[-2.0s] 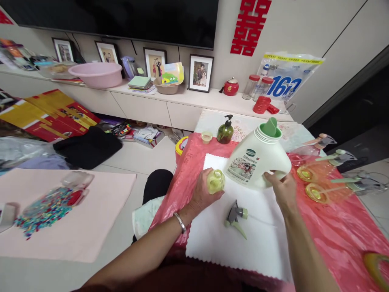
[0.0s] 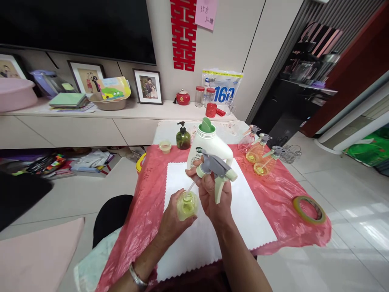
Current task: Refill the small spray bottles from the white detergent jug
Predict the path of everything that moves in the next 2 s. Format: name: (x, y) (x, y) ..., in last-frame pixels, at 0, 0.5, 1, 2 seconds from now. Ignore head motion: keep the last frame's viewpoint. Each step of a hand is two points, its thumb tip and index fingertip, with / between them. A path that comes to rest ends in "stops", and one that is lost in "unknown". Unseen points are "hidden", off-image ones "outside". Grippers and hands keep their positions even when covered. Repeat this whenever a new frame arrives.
grey and pale green trigger spray head: (216, 169) (191, 198) (188, 198) (188, 201)
right hand: (205, 174)/(203, 165) (190, 199)/(186, 190) (189, 201)/(184, 189) (190, 202)/(184, 193)

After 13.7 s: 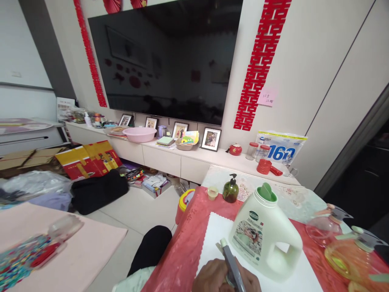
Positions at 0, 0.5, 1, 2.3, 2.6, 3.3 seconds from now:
small yellow bottle: hidden outside outside (230, 288) (230, 291) outside

